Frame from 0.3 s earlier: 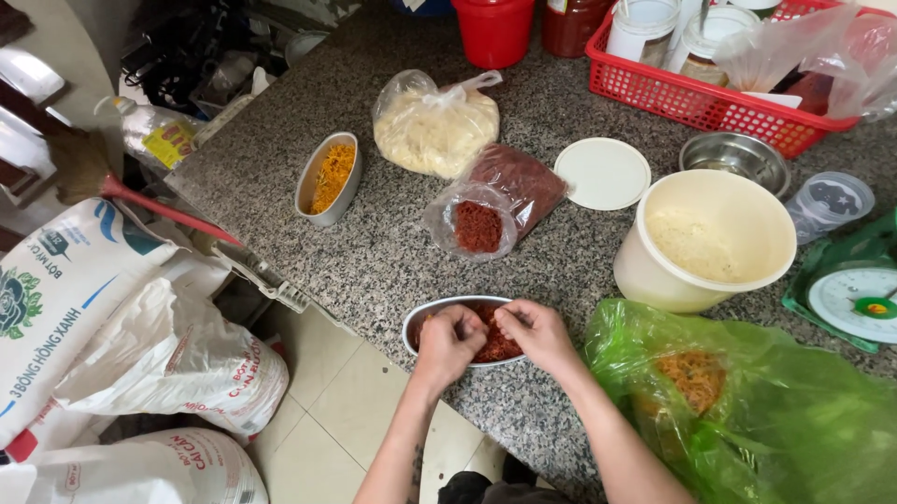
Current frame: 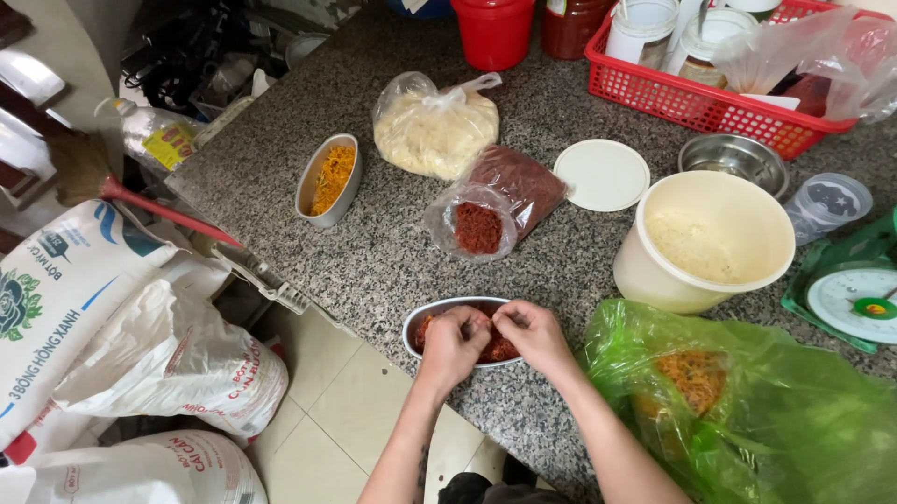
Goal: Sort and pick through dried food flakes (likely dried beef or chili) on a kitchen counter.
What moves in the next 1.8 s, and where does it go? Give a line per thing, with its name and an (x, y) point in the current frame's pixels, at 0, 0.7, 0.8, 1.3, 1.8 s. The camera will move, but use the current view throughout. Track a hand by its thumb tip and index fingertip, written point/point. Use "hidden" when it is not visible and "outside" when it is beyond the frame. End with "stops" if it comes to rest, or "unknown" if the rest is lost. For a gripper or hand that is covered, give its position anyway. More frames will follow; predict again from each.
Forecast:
left hand: (487, 332)/(489, 329) (487, 334)/(489, 333) (483, 329)/(486, 329) (483, 327)/(488, 327) (464, 319)/(471, 320)

